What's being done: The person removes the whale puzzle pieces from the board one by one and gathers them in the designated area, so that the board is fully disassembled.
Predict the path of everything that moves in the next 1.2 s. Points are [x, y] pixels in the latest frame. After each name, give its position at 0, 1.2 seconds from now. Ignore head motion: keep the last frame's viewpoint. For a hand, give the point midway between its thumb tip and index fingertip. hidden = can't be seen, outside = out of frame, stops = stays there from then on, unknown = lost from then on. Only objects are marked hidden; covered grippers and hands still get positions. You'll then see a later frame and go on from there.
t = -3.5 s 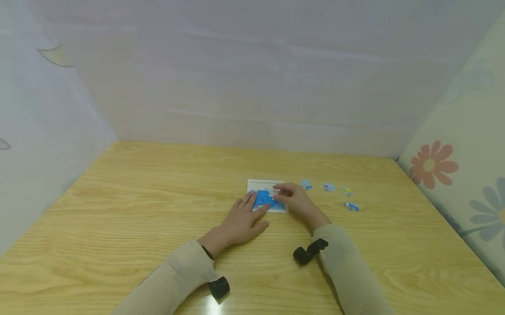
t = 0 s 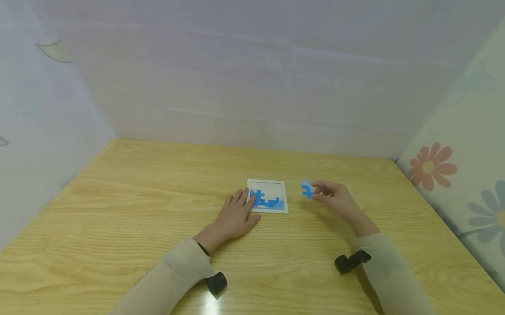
blue whale-back puzzle piece: [308, 191] [333, 202]
right hand: [305, 191] [331, 201]

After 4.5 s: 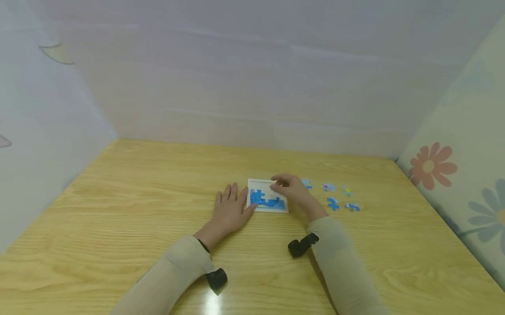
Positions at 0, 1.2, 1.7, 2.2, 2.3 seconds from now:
right hand: [264, 183] [254, 193] [253, 193] [254, 191] [256, 190]

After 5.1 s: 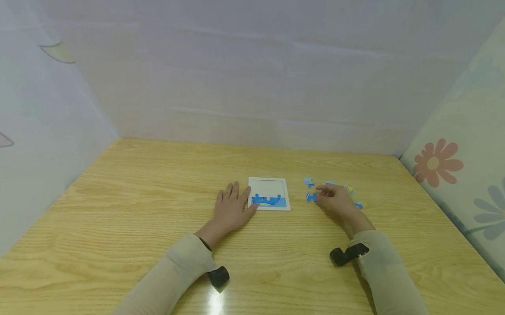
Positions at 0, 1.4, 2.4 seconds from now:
right hand: [310, 194] [272, 202] [276, 200]

